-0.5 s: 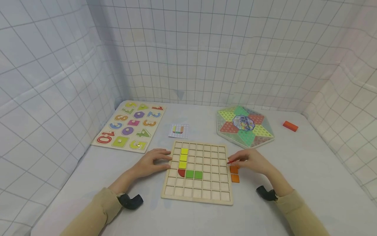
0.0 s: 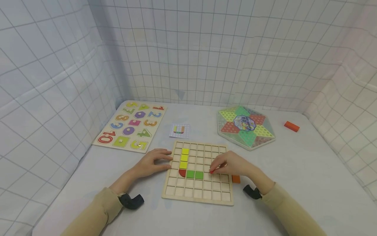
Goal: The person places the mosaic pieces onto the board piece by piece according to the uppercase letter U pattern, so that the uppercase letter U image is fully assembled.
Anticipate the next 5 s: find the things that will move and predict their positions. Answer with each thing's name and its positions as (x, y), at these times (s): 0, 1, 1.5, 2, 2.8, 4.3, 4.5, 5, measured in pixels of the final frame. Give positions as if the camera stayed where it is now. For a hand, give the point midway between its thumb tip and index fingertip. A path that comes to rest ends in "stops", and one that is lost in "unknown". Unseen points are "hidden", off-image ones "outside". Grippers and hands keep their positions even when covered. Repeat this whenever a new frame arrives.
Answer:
right hand: (206, 172) (203, 178) (202, 176) (202, 175) (202, 175) (232, 159) (233, 161) (233, 164)

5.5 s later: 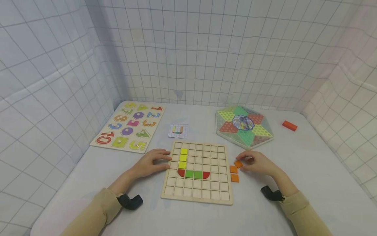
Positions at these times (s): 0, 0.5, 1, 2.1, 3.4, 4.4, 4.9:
orange square mosaic tile: (238, 164) (238, 164) (238, 164) (233, 159) (206, 167) stops
right hand: (232, 164) (232, 164) (233, 163) (228, 159) (200, 166) stops

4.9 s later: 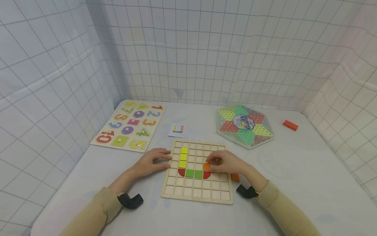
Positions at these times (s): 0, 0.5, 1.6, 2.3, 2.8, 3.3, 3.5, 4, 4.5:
right hand: (201, 166) (209, 163) (220, 164) (223, 168) stops

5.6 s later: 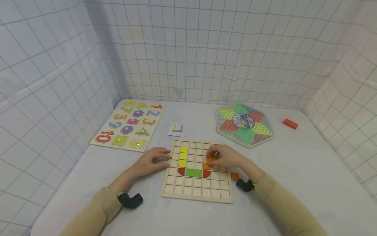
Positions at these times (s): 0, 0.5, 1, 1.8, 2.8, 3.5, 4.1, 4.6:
right hand: (201, 161) (197, 158) (198, 158) (199, 157) (217, 158) (222, 161) (224, 165) (225, 167)

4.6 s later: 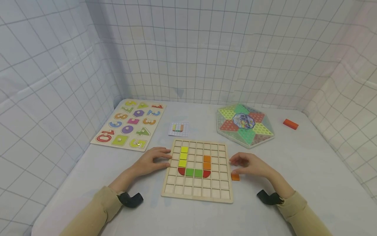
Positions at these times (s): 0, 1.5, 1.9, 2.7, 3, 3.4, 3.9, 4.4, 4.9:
orange square mosaic tile: (235, 177) (235, 175) (235, 173) (235, 172) (234, 170) (232, 165) (221, 154) (211, 153) (207, 152)
right hand: (225, 167) (227, 174) (227, 173) (227, 173) (227, 171) (225, 165) (213, 155) (204, 153) (200, 152)

